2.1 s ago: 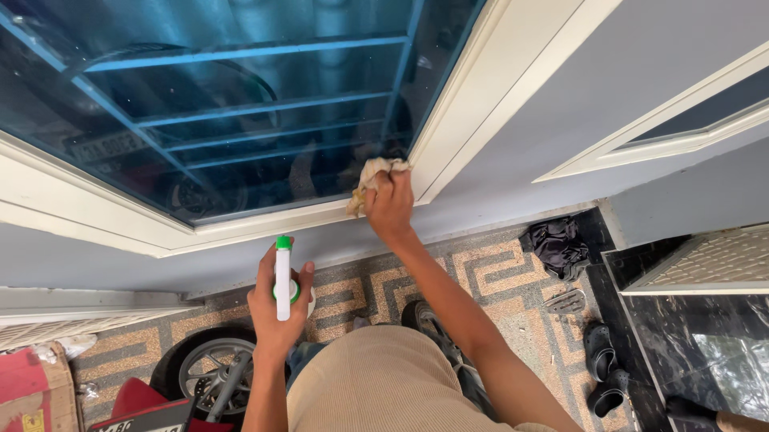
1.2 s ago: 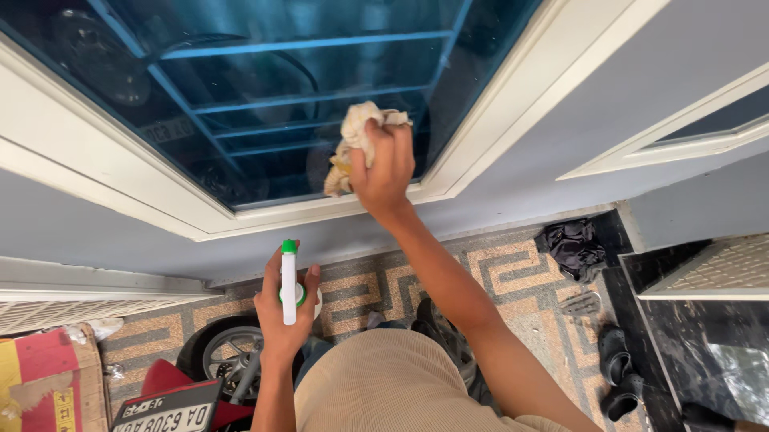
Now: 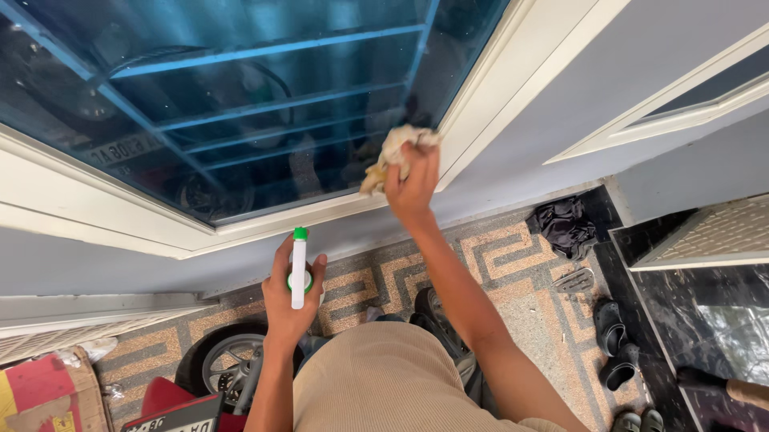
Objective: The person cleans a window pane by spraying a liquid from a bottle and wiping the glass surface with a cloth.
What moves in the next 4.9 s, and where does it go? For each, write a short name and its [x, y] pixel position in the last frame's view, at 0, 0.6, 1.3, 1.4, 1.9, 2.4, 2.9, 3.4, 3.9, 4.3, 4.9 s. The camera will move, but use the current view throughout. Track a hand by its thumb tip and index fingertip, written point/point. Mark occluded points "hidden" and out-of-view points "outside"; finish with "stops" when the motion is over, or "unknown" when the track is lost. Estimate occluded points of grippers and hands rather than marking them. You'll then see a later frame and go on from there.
white spray bottle with green nozzle: [299, 276] [336, 271] [349, 276] [338, 276] [276, 283] [267, 278] [312, 282] [393, 249] [435, 227] [459, 216] [500, 212]
beige cloth with yellow stripes: [398, 154] [399, 192] [360, 213] [349, 213] [290, 227] [275, 221] [239, 217] [268, 186] [343, 174] [345, 137] [409, 151]
left hand: [323, 260]/[299, 231] [359, 258]/[334, 231] [383, 274]/[357, 226] [372, 273]/[344, 226] [313, 277]/[282, 232] [301, 279]/[261, 231] [291, 306]/[234, 226] [281, 194]/[235, 187] [338, 185]/[328, 173] [340, 157]/[332, 140] [402, 172]/[399, 156]
right hand: [397, 157]/[403, 146] [394, 198]/[401, 180] [364, 240]/[369, 222] [358, 247]/[359, 226] [314, 283]/[307, 251] [277, 307]/[285, 245] [299, 293]/[302, 273] [383, 245]/[382, 246] [428, 224]/[427, 208] [451, 203]/[447, 188] [489, 190]/[477, 179]

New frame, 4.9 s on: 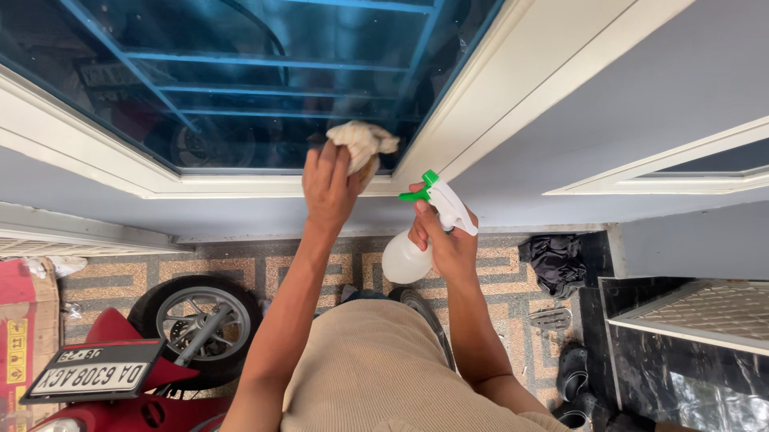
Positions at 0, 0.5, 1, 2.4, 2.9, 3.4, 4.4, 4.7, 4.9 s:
white spray bottle with green nozzle: [428, 230] [462, 224] [453, 228] [303, 226] [273, 231] [244, 231] [234, 219] [254, 220] [270, 224]
beige cloth with yellow stripes: [362, 145] [395, 170] [382, 120] [187, 144] [99, 67] [151, 148] [157, 123] [157, 104] [209, 144]
left hand: [352, 165]/[347, 147] [395, 185]/[387, 171] [369, 136]/[362, 117] [181, 156]/[163, 137] [103, 93]/[60, 54] [151, 163]/[132, 141] [163, 139]/[131, 118] [166, 127]/[130, 102] [209, 155]/[190, 138]
right hand: [420, 204]/[414, 190] [447, 202]/[449, 186] [435, 206]/[437, 189] [285, 205]/[287, 186] [253, 211]/[253, 188] [225, 209]/[225, 192] [222, 196]/[224, 180] [241, 198]/[242, 183] [255, 202]/[257, 186]

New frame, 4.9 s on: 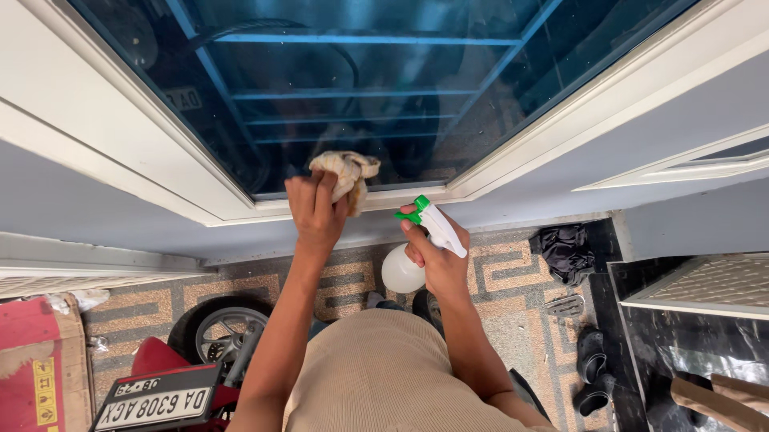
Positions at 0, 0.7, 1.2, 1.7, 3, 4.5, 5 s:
white spray bottle with green nozzle: [421, 244] [461, 244] [488, 240] [522, 238] [468, 239] [484, 228] [445, 236]
beige cloth with yellow stripes: [345, 174] [384, 158] [389, 189] [432, 166] outside [612, 2] outside
left hand: [340, 184]/[334, 170] [376, 173]/[374, 158] [390, 193]/[384, 184] [423, 178]/[426, 162] [205, 4]/outside [562, 19]/outside [317, 11]/outside
right hand: [405, 225]/[403, 210] [447, 225]/[444, 210] [473, 221]/[469, 207] [510, 218]/[506, 203] [450, 220]/[444, 207] [470, 205]/[468, 191] [430, 213]/[427, 198]

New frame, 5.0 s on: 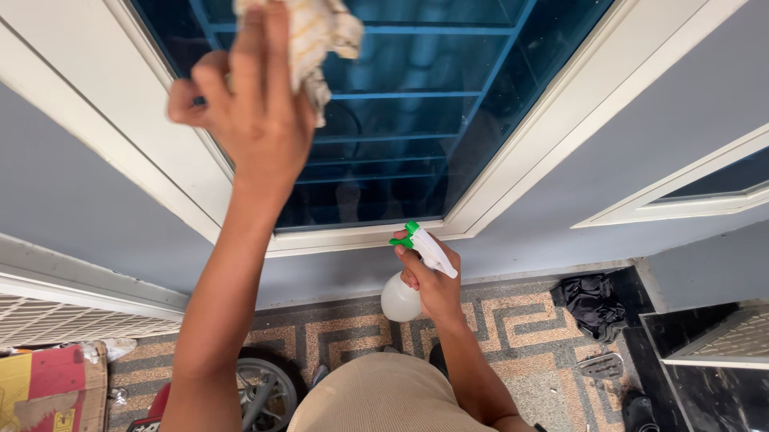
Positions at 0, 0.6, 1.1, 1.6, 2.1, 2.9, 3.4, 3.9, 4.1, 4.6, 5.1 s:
white spray bottle with green nozzle: [415, 271] [407, 273] [437, 270] [480, 269] [490, 275] [420, 280] [423, 276] [460, 271] [482, 270] [495, 274] [449, 277]
beige cloth with yellow stripes: [308, 38] [265, 154] [279, 90] [505, 37] [536, 91] [235, 106] [282, 147] [403, 118] [483, 93] [497, 136] [386, 144]
left hand: [277, 84]/[267, 16] [259, 170]/[243, 148] [275, 121]/[263, 81] [467, 72]/[495, 18] [517, 105]/[544, 79] [224, 137]/[207, 97] [277, 173]/[268, 146] [392, 142]/[394, 114] [459, 117]/[477, 88] [481, 146]/[504, 128] [367, 164]/[378, 139]
right hand: [400, 249]/[397, 235] [393, 250]/[391, 237] [423, 248]/[420, 238] [464, 248]/[461, 239] [476, 254]/[475, 243] [405, 258]/[402, 248] [408, 255]/[405, 244] [446, 250]/[443, 239] [467, 249]/[465, 238] [480, 253]/[478, 241] [433, 256]/[431, 246]

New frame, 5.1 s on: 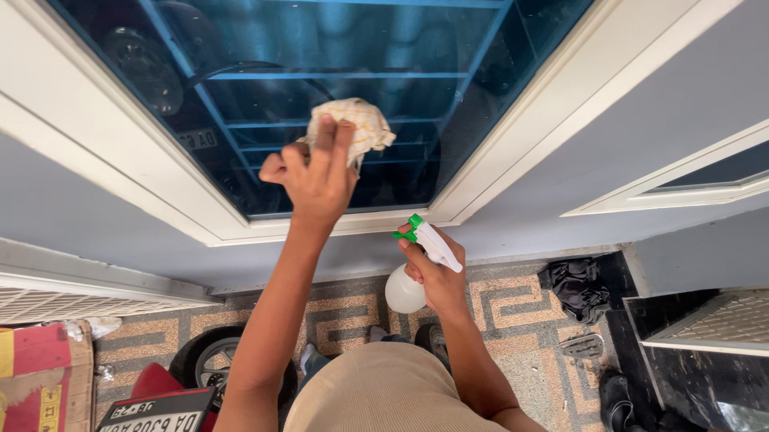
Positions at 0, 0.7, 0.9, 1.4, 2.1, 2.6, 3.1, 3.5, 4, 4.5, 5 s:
white spray bottle with green nozzle: [418, 264] [365, 274] [373, 273] [430, 261] [500, 265] [505, 269] [474, 271] [421, 276] [388, 279] [396, 278] [431, 278]
beige cloth with yellow stripes: [353, 128] [231, 158] [265, 164] [368, 156] [457, 182] [430, 210] [345, 220] [272, 223] [242, 181] [311, 192] [370, 193]
left hand: [336, 149]/[344, 123] [226, 179]/[217, 157] [257, 185]/[250, 163] [357, 175]/[362, 155] [446, 190]/[459, 180] [421, 223]/[431, 206] [349, 230]/[346, 214] [273, 232]/[261, 213] [239, 197]/[224, 174] [312, 203]/[303, 184] [365, 206]/[367, 185]
right hand: [403, 243]/[401, 232] [349, 253]/[347, 241] [359, 250]/[358, 239] [416, 240]/[415, 229] [486, 245]/[483, 233] [490, 250]/[486, 239] [457, 253]/[454, 242] [405, 258]/[403, 246] [372, 259]/[371, 247] [381, 256]/[380, 245] [418, 257]/[417, 246]

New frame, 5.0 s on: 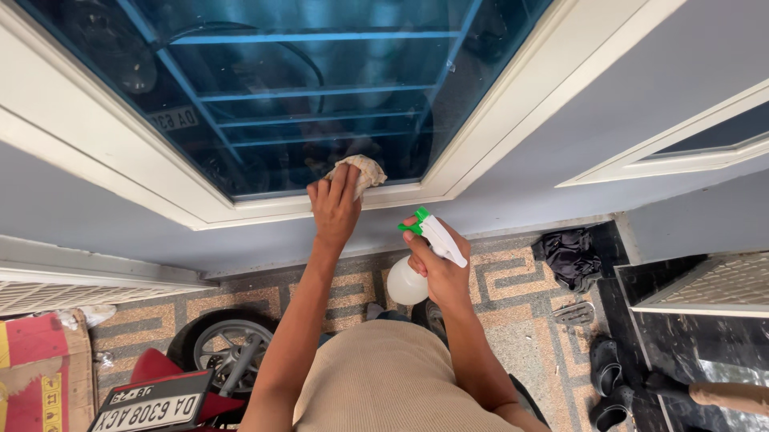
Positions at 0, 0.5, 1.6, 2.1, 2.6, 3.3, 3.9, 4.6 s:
white spray bottle with green nozzle: [423, 257] [473, 252] [473, 243] [461, 251] [422, 255] [375, 264] [354, 266] [423, 245]
beige cloth with yellow stripes: [359, 173] [409, 144] [471, 111] [378, 183] [300, 162] [266, 190] [171, 94] [394, 70]
left hand: [355, 186]/[355, 164] [398, 162]/[403, 134] [445, 130]/[470, 98] [370, 195]/[377, 173] [295, 182]/[288, 153] [262, 200]/[253, 177] [172, 120]/[133, 81] [381, 94]/[381, 52]
right hand: [409, 235]/[407, 225] [455, 232]/[454, 222] [459, 224]/[458, 213] [445, 230]/[444, 220] [405, 234]/[403, 223] [359, 242]/[358, 232] [338, 245]/[338, 233] [410, 224]/[410, 213]

